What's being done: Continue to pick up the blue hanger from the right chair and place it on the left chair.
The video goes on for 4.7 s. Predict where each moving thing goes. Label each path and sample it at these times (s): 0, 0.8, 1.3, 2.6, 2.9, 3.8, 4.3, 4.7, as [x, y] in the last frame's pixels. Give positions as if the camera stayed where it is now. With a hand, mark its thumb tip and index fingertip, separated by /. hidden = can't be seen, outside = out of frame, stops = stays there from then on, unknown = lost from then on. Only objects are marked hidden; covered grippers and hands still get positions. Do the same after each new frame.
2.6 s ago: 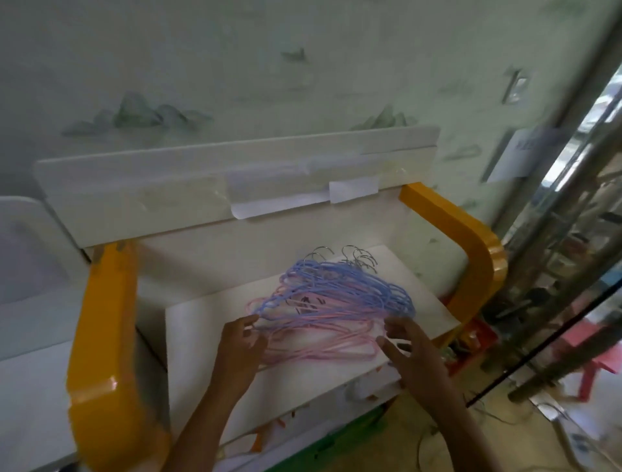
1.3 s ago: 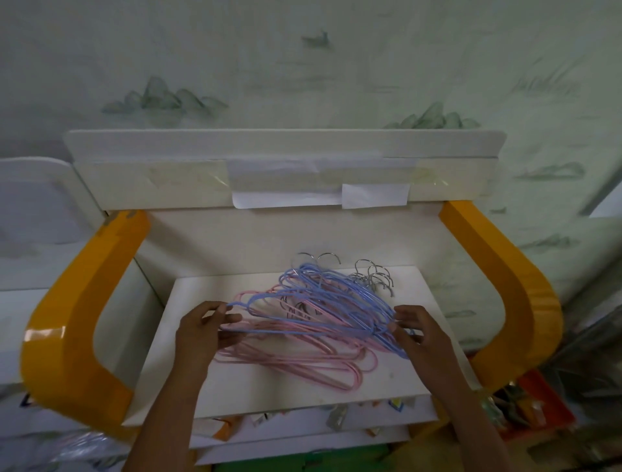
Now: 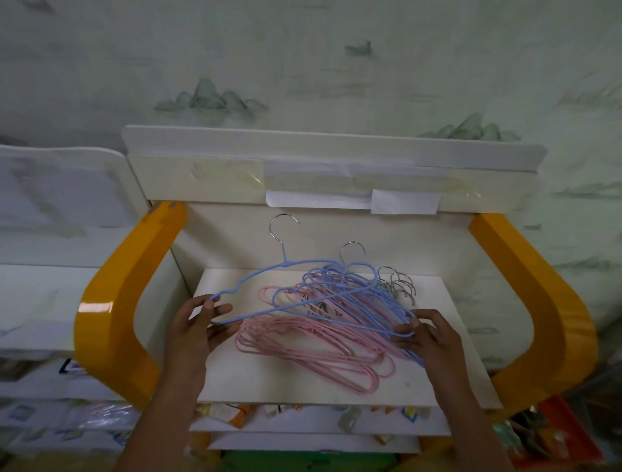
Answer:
blue hanger: [292, 290] [134, 364] outside outside outside outside outside outside
blue hanger: [352, 308] [175, 413] outside outside outside outside stops
left hand: [211, 301]/[221, 299] outside outside outside outside outside outside outside
right hand: [413, 320]/[407, 318] [293, 376]/[286, 376] outside outside outside outside outside outside

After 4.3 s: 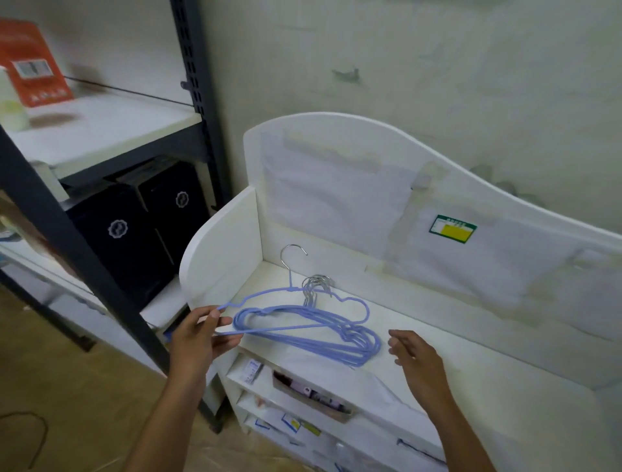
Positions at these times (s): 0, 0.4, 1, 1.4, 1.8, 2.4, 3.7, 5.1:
blue hanger: [294, 310] [306, 324] stops
left hand: [215, 312]/[223, 312] [238, 312]/[245, 315] [241, 321]/[239, 306] [304, 338]/[309, 323] [401, 403]/[403, 375] outside outside outside
right hand: [393, 343]/[389, 337] [394, 341]/[392, 334] [398, 353]/[396, 345] [433, 379]/[435, 367] outside/[571, 454] outside outside outside

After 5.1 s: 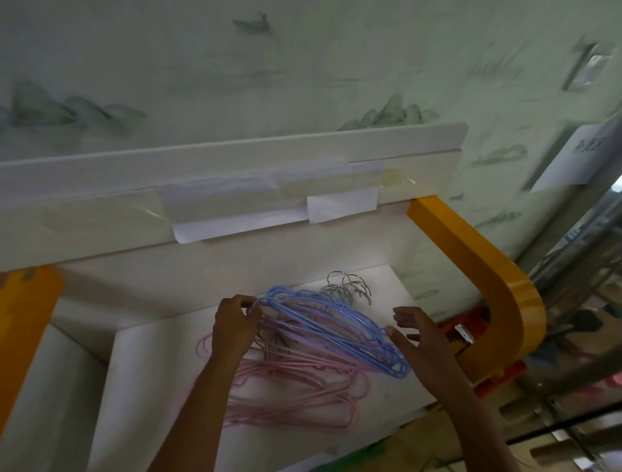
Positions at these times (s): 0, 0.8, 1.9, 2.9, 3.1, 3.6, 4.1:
blue hanger: [328, 326] [303, 316] [275, 306] [160, 437] outside hidden hidden
blue hanger: [338, 336] [338, 336] [330, 326] [242, 433] outside outside outside
left hand: [259, 307]/[257, 303] [227, 314]/[236, 313] [186, 313]/[197, 308] outside/[19, 461] outside unknown
right hand: [389, 330]/[394, 312] [405, 345]/[407, 332] [415, 339]/[405, 335] [362, 408]/[351, 406] [351, 460]/[339, 454] outside outside

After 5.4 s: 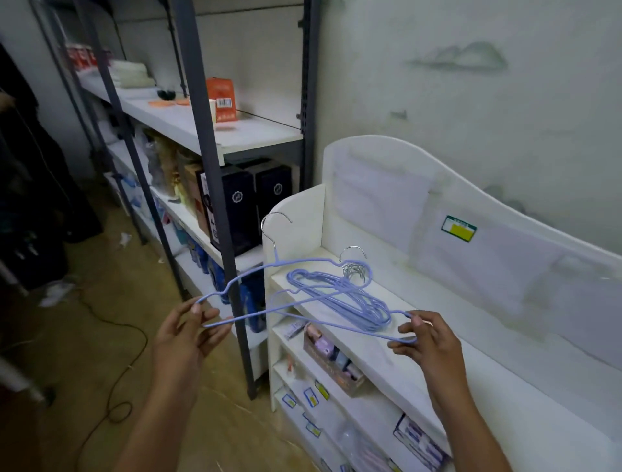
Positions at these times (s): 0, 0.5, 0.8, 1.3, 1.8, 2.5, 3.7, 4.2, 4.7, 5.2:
blue hanger: [287, 289] [297, 264] [307, 259] [319, 267] [333, 284] [341, 295] [341, 295] hidden hidden hidden
blue hanger: [340, 312] [341, 286] [336, 277] [333, 283] [335, 283] hidden hidden hidden hidden hidden
left hand: [197, 306]/[206, 300] [228, 265]/[236, 262] [246, 252]/[252, 251] [263, 249]/[269, 249] [286, 255]/[291, 257] [297, 270]/[306, 260] outside outside unknown
right hand: [416, 319]/[406, 320] [398, 296]/[391, 297] [391, 291]/[385, 293] [389, 304]/[387, 301] [400, 305]/[398, 301] [401, 311]/[401, 304] outside unknown

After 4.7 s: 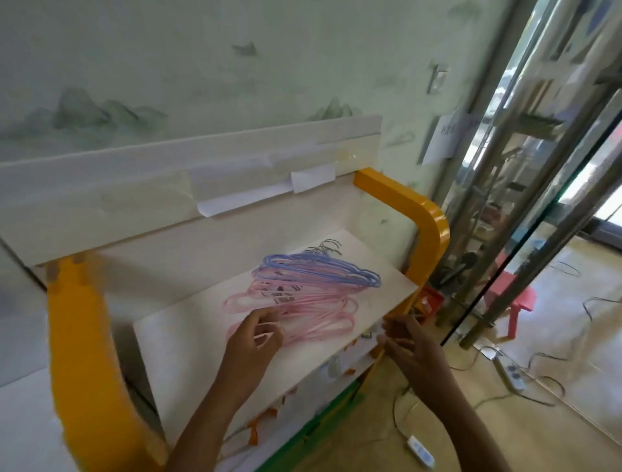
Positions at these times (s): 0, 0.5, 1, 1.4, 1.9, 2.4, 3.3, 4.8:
blue hanger: hidden [320, 275] [320, 275] [320, 275] [327, 274] [328, 268] [307, 256] [252, 329]
blue hanger: hidden hidden hidden hidden hidden hidden [330, 268] [286, 325]
left hand: [283, 330]/[280, 315] [284, 284]/[284, 273] [280, 259]/[277, 252] [273, 256]/[272, 254] [276, 257]/[278, 255] [280, 256]/[281, 255] [257, 273]/[261, 269] [144, 420]/[151, 405]
right hand: [380, 340]/[382, 324] [368, 280]/[368, 271] [359, 247]/[360, 239] [360, 244]/[361, 236] [370, 247]/[369, 238] [381, 249]/[379, 241] [372, 277]/[374, 275] [349, 285]/[343, 288]

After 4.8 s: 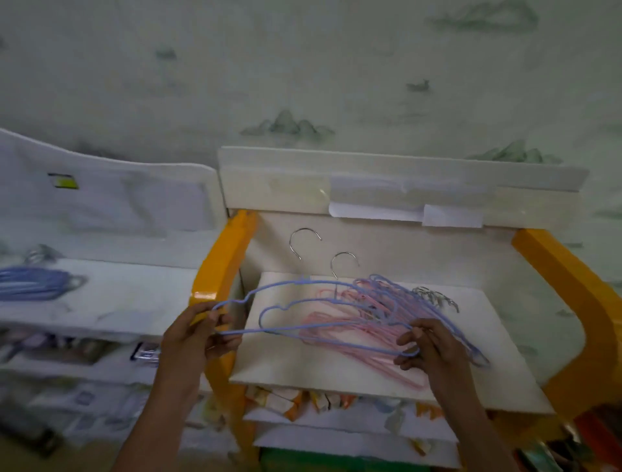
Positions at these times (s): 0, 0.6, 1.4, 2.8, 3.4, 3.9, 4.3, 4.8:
blue hanger: [306, 308] [133, 426] outside outside outside outside outside outside
blue hanger: [335, 324] [218, 414] outside outside outside outside outside hidden
left hand: [215, 313]/[222, 308] outside outside outside outside outside outside outside
right hand: [417, 329]/[411, 330] [308, 375]/[301, 378] outside/[22, 388] [38, 256]/[31, 256] [42, 265]/[45, 262] [53, 265]/[49, 261] [48, 259]/[45, 254] [42, 264]/[40, 258]

